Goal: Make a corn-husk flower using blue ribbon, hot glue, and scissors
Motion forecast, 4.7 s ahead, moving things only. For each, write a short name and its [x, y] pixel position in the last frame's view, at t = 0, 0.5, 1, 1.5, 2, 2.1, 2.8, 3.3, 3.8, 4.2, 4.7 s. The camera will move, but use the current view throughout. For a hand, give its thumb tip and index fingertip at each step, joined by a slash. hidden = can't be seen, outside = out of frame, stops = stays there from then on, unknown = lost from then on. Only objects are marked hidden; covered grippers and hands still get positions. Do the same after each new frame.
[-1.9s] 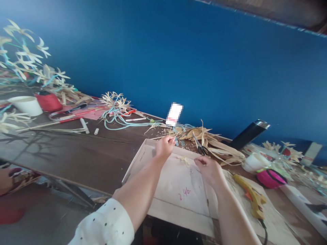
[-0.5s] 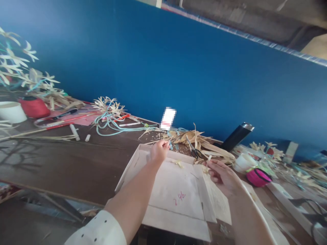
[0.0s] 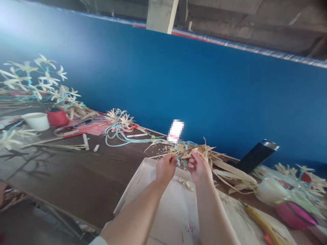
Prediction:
thin flower stem: [169, 154] [176, 155] [176, 156] [180, 158] [182, 160] [182, 160] [180, 158] [181, 161] stops
small corn-husk petal: [195, 151] [194, 156] [186, 154] [188, 155] [190, 157] [190, 158] [188, 154] [193, 154] stops
left hand: [175, 158]/[177, 160] [181, 156]/[182, 156] [182, 156]/[182, 156] [186, 159]/[186, 161] [187, 162]/[187, 164] [188, 162]/[188, 164] [184, 158]/[185, 160] [186, 161]/[186, 162] [186, 162]/[187, 165] stops
right hand: [193, 151]/[195, 152] [193, 156]/[194, 155] [191, 157]/[190, 153] [189, 158]/[188, 158] [194, 156]/[193, 159] [193, 156]/[192, 159] [187, 157]/[187, 158] [192, 156]/[192, 155] stops

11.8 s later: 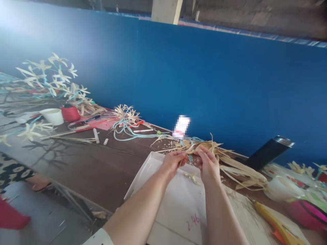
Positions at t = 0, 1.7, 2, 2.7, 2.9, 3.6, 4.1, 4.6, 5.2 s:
yellow hot glue gun: [277, 224] hidden [258, 168] [207, 160] [203, 161] stops
thin flower stem: [183, 154] [183, 156] [182, 152] [178, 149] stops
small corn-husk petal: [191, 149] [189, 150] [188, 146] [183, 142] stops
left hand: [189, 153]/[187, 153] [188, 154]/[186, 154] [186, 150]/[187, 151] [181, 146]/[181, 147] stops

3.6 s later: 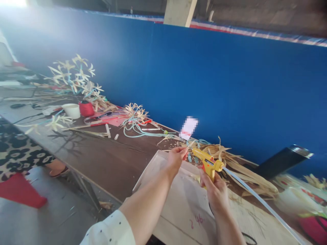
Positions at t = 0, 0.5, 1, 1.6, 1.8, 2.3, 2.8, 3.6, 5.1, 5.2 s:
yellow hot glue gun: [208, 162] [208, 162] [208, 162] [208, 162] [207, 163] [208, 162] [208, 163] [207, 163] outside outside
right hand: [202, 171]/[201, 176] [202, 171]/[201, 176] [202, 171]/[201, 177] [202, 171]/[202, 179] [202, 171]/[201, 179] [201, 172]/[204, 182] [201, 172]/[204, 182] [201, 171]/[203, 180] outside outside

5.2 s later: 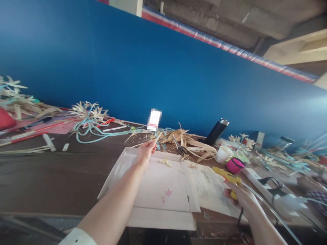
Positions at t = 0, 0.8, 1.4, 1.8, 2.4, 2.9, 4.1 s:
yellow hot glue gun: [229, 178] [211, 173] stops

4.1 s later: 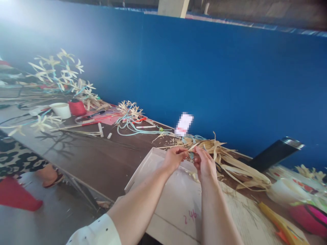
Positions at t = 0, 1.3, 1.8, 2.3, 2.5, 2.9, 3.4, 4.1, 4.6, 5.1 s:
right hand: [196, 147]/[196, 148] [190, 149]/[190, 149] [191, 151]/[193, 145] [192, 150]/[195, 145] [192, 149]/[194, 145] [191, 149]/[194, 145] [193, 149]/[194, 145] [190, 149]/[191, 149] stops

